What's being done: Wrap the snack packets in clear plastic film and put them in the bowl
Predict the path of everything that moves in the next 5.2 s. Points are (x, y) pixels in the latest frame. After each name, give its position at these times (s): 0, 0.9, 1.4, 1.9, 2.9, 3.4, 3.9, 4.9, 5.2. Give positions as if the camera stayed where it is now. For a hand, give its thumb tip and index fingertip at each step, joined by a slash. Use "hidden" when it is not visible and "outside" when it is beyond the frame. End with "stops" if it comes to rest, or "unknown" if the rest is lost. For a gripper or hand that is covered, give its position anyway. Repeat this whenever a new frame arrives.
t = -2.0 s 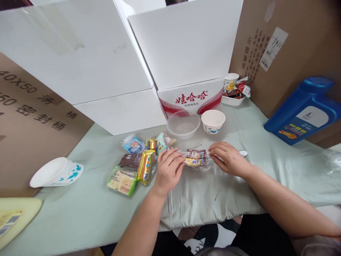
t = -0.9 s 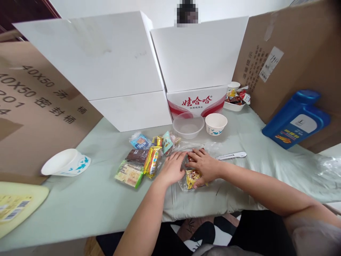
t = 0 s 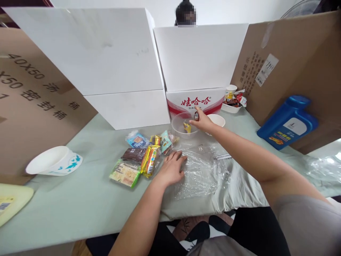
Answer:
clear plastic film sheet: (199, 172) (199, 172) (206, 181) (203, 171) (200, 172) (201, 169) (203, 169) (202, 169) (199, 168)
left hand: (180, 171)/(186, 158) (182, 161)/(182, 151) (178, 214)/(182, 215) (175, 168)/(176, 169) (179, 194)/(183, 186) (171, 167)/(172, 166) (195, 186)/(196, 166) (209, 201)/(211, 190) (208, 199)/(210, 193)
right hand: (189, 121)/(193, 107) (238, 163)/(235, 154) (245, 207)/(237, 207) (229, 161)/(225, 162) (232, 192)/(223, 173) (232, 164)/(229, 163) (224, 190)/(216, 167) (198, 159)/(194, 157) (191, 154)/(191, 150)

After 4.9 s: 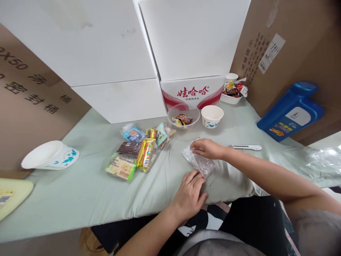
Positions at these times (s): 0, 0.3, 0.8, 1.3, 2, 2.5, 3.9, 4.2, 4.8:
clear plastic film sheet: (198, 161) (196, 161) (195, 158) (195, 146) (193, 148) (197, 146) (211, 120) hidden hidden
left hand: (205, 193)/(207, 183) (204, 191)/(206, 186) (197, 178)/(199, 169) (190, 153)/(192, 154) (187, 153)/(188, 143) (194, 158)/(198, 152) (189, 156)/(192, 154) (183, 149)/(187, 146) (166, 140)/(164, 131)
right hand: (194, 152)/(191, 150) (188, 147)/(188, 143) (192, 156)/(188, 151) (194, 156)/(191, 149) (197, 147)/(193, 141) (202, 140)/(202, 138) (201, 116)/(201, 114) (202, 120)/(203, 119) (235, 144)/(233, 141)

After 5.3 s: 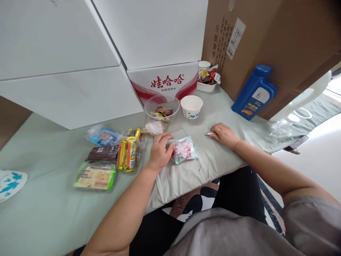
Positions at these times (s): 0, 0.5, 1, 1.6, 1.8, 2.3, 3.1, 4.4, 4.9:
red and teal snack packets: (183, 149) (184, 149) (180, 148) (182, 139) (194, 131) (186, 150) (187, 147) (193, 135) (162, 112)
clear plastic film sheet: (183, 149) (184, 149) (180, 147) (179, 138) (186, 131) (188, 143) (183, 146) (191, 159) (191, 159)
white utility knife: (216, 134) (202, 140) (223, 128) stops
left hand: (173, 142)/(174, 139) (183, 156)/(181, 142) (179, 147)/(173, 146) (165, 142)/(168, 140) (161, 141)/(164, 139) (171, 143)/(172, 144) (177, 152)/(175, 146) (172, 173)/(170, 151) (172, 172)/(170, 151)
right hand: (208, 134)/(211, 134) (197, 141)/(197, 140) (181, 157)/(174, 144) (196, 132)/(188, 131) (204, 125)/(200, 122) (200, 126)/(197, 126) (192, 150)/(185, 138) (196, 137)/(187, 132) (173, 110)/(165, 104)

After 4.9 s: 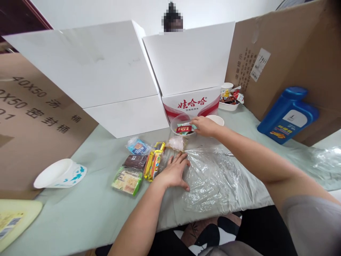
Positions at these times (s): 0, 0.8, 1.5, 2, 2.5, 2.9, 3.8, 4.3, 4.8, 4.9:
clear plastic film sheet: (209, 179) (209, 179) (209, 179) (210, 178) (209, 179) (208, 171) (205, 169) (214, 169) stops
white utility knife: (246, 153) (246, 153) (246, 153) (246, 153) (246, 153) (246, 153) (246, 153) (239, 147) (246, 151) (246, 151)
left hand: (189, 190)/(189, 167) (199, 178)/(200, 163) (197, 179)/(193, 157) (200, 231)/(202, 205) (192, 205)/(194, 206) (185, 161)/(190, 167) (181, 160)/(180, 155) (199, 191)/(203, 168) (193, 191)/(198, 164) (193, 187)/(197, 163)
right hand: (195, 129)/(189, 123) (204, 177)/(204, 152) (221, 153)/(218, 149) (243, 201)/(241, 206) (248, 214)/(238, 208) (231, 165)/(230, 169) (225, 158)/(225, 156) (233, 151)/(231, 148) (228, 186)/(224, 159) (231, 186)/(228, 158)

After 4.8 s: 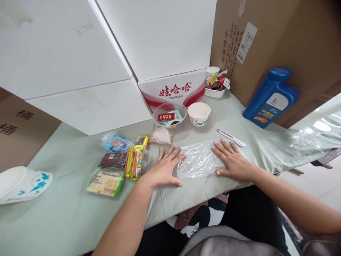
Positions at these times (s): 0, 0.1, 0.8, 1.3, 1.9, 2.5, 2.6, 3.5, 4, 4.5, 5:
clear plastic film sheet: (198, 160) (198, 160) (209, 158) (205, 162) (211, 168) (202, 160) (202, 160) (197, 163) (201, 167) (197, 159) (200, 156)
left hand: (181, 182)/(185, 155) (181, 179)/(184, 154) (179, 162)/(180, 164) (177, 159)/(177, 160) (192, 171)/(197, 164) (198, 185)/(206, 175) (198, 185)/(206, 175) (189, 166)/(194, 162) (190, 170)/(197, 169) (188, 169)/(196, 168) (191, 170)/(199, 164)
right hand: (215, 173)/(212, 148) (218, 173)/(215, 147) (238, 169)/(232, 167) (232, 156)/(232, 152) (237, 178)/(231, 174) (197, 139)/(194, 144) (198, 137)/(196, 139) (204, 193)/(194, 165) (211, 183)/(204, 183) (196, 151)/(197, 152) (203, 145)/(200, 144)

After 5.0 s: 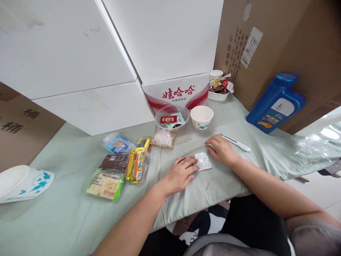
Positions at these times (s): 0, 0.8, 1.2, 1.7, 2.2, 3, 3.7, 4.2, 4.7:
clear plastic film sheet: (202, 161) (195, 156) (199, 115) hidden hidden hidden hidden hidden hidden
golden yellow snack packet: (164, 139) (167, 143) (174, 144) (188, 158) (187, 155) (181, 152) (182, 152) (181, 159) (181, 158)
clear plastic film sheet: (163, 138) (167, 141) (174, 142) (188, 157) (187, 153) (188, 145) (189, 148) (192, 165) (190, 168)
white utility knife: (236, 143) (236, 143) (236, 143) (229, 139) (208, 144) (225, 140) stops
left hand: (192, 174)/(200, 169) (172, 153)/(173, 146) (175, 156)/(176, 143) (180, 161)/(188, 152) (183, 161)/(183, 146) (163, 149)/(159, 146) (173, 154)/(178, 152) (194, 182)/(187, 184) (191, 179)/(192, 181)
right hand: (205, 149)/(202, 148) (199, 155)/(194, 156) (202, 111)/(197, 111) (227, 139)/(225, 135) (207, 147)/(200, 148) (216, 130)/(214, 133) (205, 146)/(200, 149) (201, 157)/(198, 156) (193, 160)/(184, 151)

